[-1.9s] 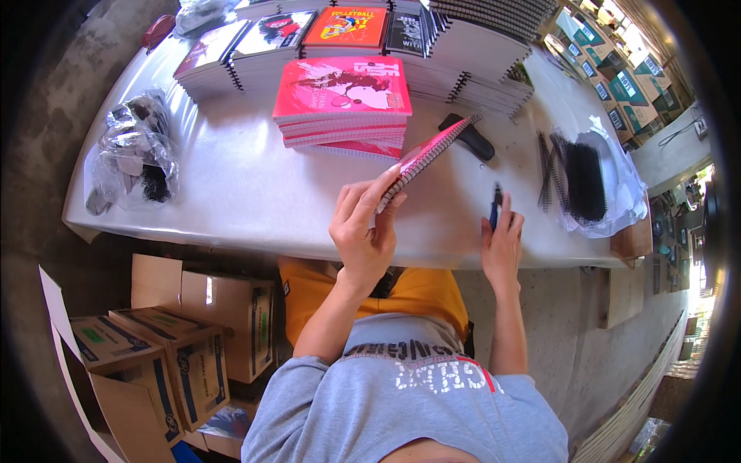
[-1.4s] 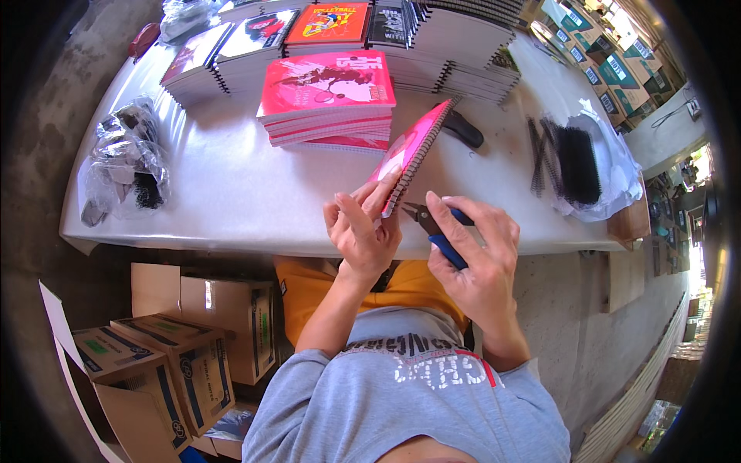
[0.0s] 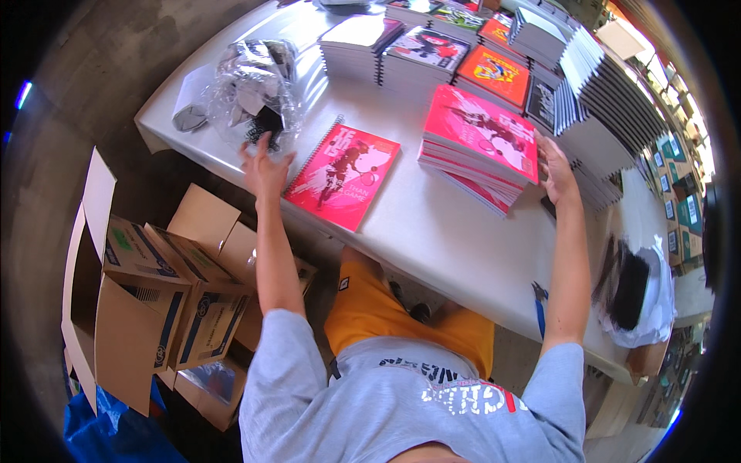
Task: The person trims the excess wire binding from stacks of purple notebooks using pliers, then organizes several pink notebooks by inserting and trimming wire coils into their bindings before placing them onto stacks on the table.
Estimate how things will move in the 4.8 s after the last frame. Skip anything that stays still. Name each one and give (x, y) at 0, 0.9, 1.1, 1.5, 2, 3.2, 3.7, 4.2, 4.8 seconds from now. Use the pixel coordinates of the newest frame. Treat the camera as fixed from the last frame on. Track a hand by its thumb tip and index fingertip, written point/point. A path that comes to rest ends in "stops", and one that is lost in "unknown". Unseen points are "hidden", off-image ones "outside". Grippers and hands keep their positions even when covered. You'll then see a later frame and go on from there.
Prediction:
pink tennis notebook: (482, 130) (534, 156) (487, 249) (476, 256) (497, 256) (493, 248) (495, 245) (496, 249) (491, 249)
black spiral wire coil: hidden hidden hidden hidden hidden (564, 291) (562, 300) (565, 300) (563, 311)
left hand: (290, 152)/(270, 134) (288, 159)/(247, 126) (422, 239)/(400, 184) (446, 247)/(417, 207) (522, 277)/(528, 271) (527, 284)/(532, 271) (530, 287)/(528, 277) (531, 286)/(530, 277) (526, 284)/(506, 265)
right hand: (541, 134)/(542, 138) (568, 188)/(581, 172) (528, 259)/(542, 248) (492, 287)/(513, 271) (603, 257)/(619, 252) (554, 291)/(560, 277) (555, 307)/(558, 293) (554, 305)/(553, 288) (556, 284)/(550, 266)

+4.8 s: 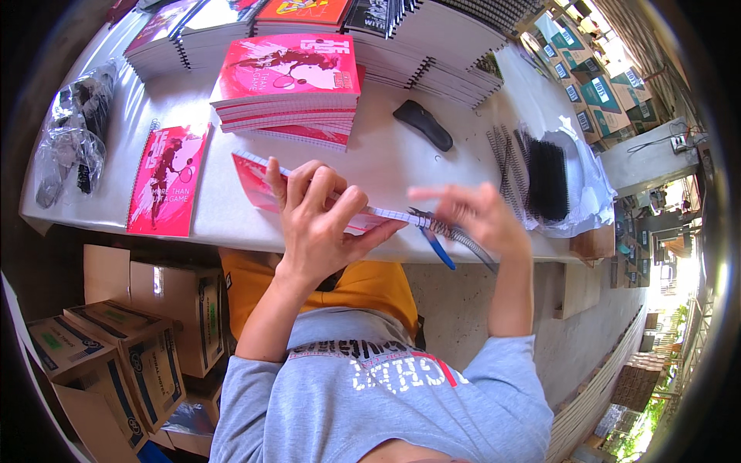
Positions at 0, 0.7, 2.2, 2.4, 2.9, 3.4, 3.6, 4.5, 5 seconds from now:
pink tennis notebook: (315, 199) (320, 202) (319, 203) (328, 212) (340, 200) (322, 196) (335, 203) stops
flat black rubber pad: (424, 125) (478, 239) (448, 216) (444, 201) (438, 199) (391, 214) (407, 195) (365, 174) (312, 177)
black spiral wire coil: (456, 236) (439, 245) (447, 252) (425, 240) (436, 229) (446, 253) (426, 228) (393, 219) (385, 210)
left hand: (391, 220)/(353, 207) (396, 225)/(353, 219) (395, 225)/(344, 165) (357, 220)/(300, 186) (360, 206)/(301, 182) (349, 206)/(292, 177) (348, 201)/(288, 168) (336, 189)/(261, 142) (335, 190)/(263, 139)
right hand: (434, 206)/(420, 187) (500, 228)/(468, 232) (419, 213)/(402, 197) (409, 203)/(394, 190) (406, 200)/(395, 183) (378, 181)/(355, 167) (377, 169)/(358, 153) (342, 171)/(322, 152) (334, 155)/(305, 146)

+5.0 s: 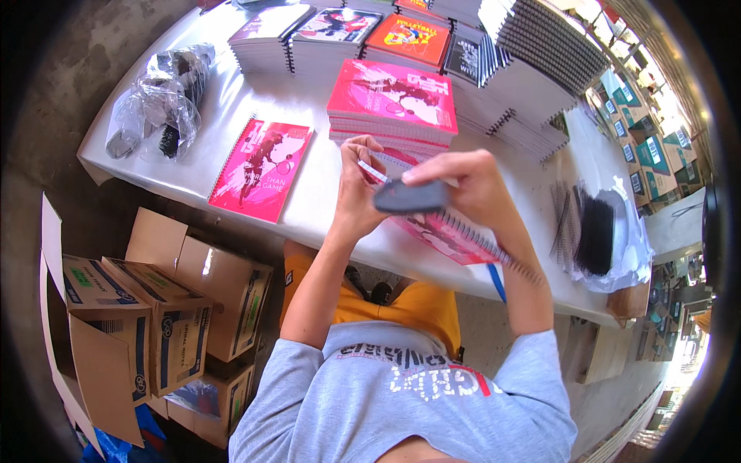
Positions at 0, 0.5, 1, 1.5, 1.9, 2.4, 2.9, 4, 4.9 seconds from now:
pink tennis notebook: (431, 222) (440, 222) (443, 222) (426, 183) (440, 184) (413, 187) (322, 243) (253, 164) (262, 157)
pink tennis notebook: (394, 95) (394, 95) (394, 95) (394, 95) (394, 95) (394, 95) (394, 95) (394, 95) (429, 209)
blue-handled pliers: (497, 280) (497, 280) (497, 280) (505, 256) (455, 245) (452, 242) (508, 268) stops
flat black rubber pad: (412, 196) (402, 170) (514, 174) stops
black spiral wire coil: (470, 234) (449, 217) (452, 210) (443, 160) (449, 167) (418, 163) (337, 232) (287, 175) (291, 167)
left hand: (428, 211)/(373, 154) (430, 219)/(376, 155) (395, 164)/(385, 167) (403, 195)/(396, 169) (404, 212)/(413, 182) (378, 191)/(362, 166) (275, 237)/(276, 222) (215, 182)/(212, 169) (407, 204)/(362, 160)
right hand: (436, 181)/(416, 168) (428, 172)/(409, 159) (527, 185)/(525, 166) (479, 262)/(502, 247) (441, 254)/(458, 232) (442, 255)/(450, 236) (370, 241)/(375, 182) (351, 106)/(370, 87) (459, 229)/(468, 218)

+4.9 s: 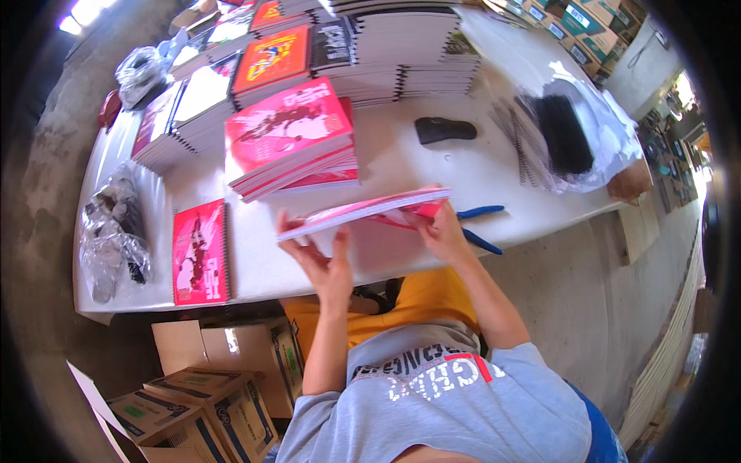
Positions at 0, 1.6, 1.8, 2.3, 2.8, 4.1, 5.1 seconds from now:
pink tennis notebook: (368, 213) (343, 223) (340, 216) (348, 234) (353, 245) (352, 238) (374, 235)
flat black rubber pad: (445, 130) (445, 130) (445, 130) (445, 130) (450, 124) (408, 232) (329, 213)
black spiral wire coil: hidden (459, 214) (457, 223) (460, 232) (470, 242) (479, 249) (391, 237)
left hand: (337, 228)/(275, 213) (434, 226)/(394, 223) (437, 227)/(396, 220) (418, 236)/(372, 230) (420, 250)/(377, 242) (370, 241)/(312, 235) (360, 247)/(286, 222)
right hand: (407, 215)/(409, 200) (451, 223)/(438, 214) (452, 228)/(442, 218) (456, 220)/(443, 222) (460, 140)/(452, 115) (400, 205)/(377, 201) (356, 214)/(336, 208)

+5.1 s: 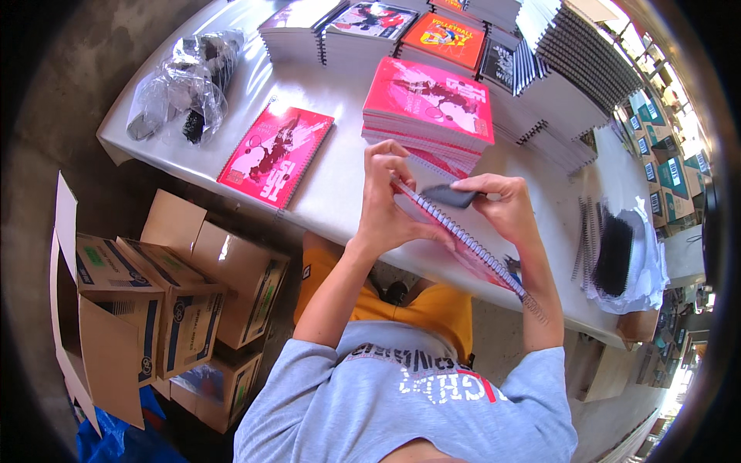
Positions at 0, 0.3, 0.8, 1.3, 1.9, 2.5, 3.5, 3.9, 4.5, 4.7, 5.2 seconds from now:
pink tennis notebook: (456, 237) (451, 241) (450, 226) (455, 198) (464, 193) (294, 135) (276, 148) stops
pink tennis notebook: (431, 97) (431, 97) (431, 97) (431, 97) (431, 97) (431, 97) (458, 108) (462, 227) (454, 216) stops
blue-handled pliers: (513, 267) (513, 267) (513, 267) (505, 278) (486, 271) (513, 249) (522, 262) stops
flat black rubber pad: (449, 196) (474, 218) (551, 208) stops
black spiral wire coil: (475, 248) (468, 245) (465, 198) (477, 175) (482, 182) (235, 105) (247, 134) stops
black spiral wire coil: hidden hidden hidden hidden hidden hidden hidden hidden hidden (602, 212) (614, 197)
left hand: (453, 239)/(408, 177) (446, 239)/(394, 177) (419, 183)/(410, 182) (443, 205)/(439, 181) (423, 228)/(454, 202) (211, 168)/(216, 164) (268, 144)/(223, 128) (415, 224)/(398, 183) (491, 244)/(495, 234) (490, 245)/(495, 234) (493, 251)/(509, 234)
right hand: (465, 211)/(454, 195) (458, 209)/(443, 189) (553, 241)/(562, 217) (495, 289)/(510, 266) (460, 279)/(470, 247) (508, 256)/(515, 237) (497, 130)/(510, 126) (478, 246)/(487, 238) (582, 224)/(593, 218) (598, 223)/(600, 214) (611, 210)/(615, 191)

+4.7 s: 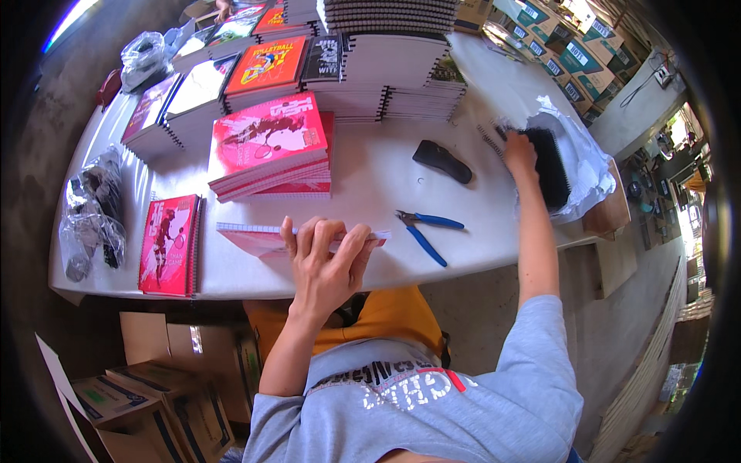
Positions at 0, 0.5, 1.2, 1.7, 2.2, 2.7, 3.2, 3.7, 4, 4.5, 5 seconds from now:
pink tennis notebook: (295, 241) (293, 241) (287, 233) (286, 234) (300, 241) (304, 256) (290, 251) (270, 250) (270, 254) (302, 256) (301, 262)
flat black rubber pad: (442, 161) (442, 161) (442, 161) (442, 161) (442, 161) (434, 163) (392, 248) (372, 219) (413, 265) (409, 256) (374, 266)
black spiral wire coil: (507, 130) (506, 110) (408, 216) (409, 232) (410, 241) (432, 284) (439, 280) (423, 264) (454, 299) (410, 277) (431, 299)
left hand: (368, 241)/(364, 230) (374, 245)/(375, 223) (369, 238)/(368, 213) (371, 240)/(361, 210) (367, 240)/(337, 238) (377, 259)/(336, 256) (372, 258)/(327, 245) (373, 260)/(294, 214) (369, 259)/(292, 214) (342, 249)/(286, 241) (345, 260)/(291, 243)
right hand: (507, 143)/(507, 133) (508, 124)/(504, 104) (400, 224)/(388, 210) (409, 240)/(390, 221) (405, 243)/(392, 230) (448, 176)/(445, 159) (408, 250)/(388, 249) (386, 224)/(355, 221) (381, 238)/(357, 235) (372, 246)/(354, 239) (366, 240)/(336, 236)

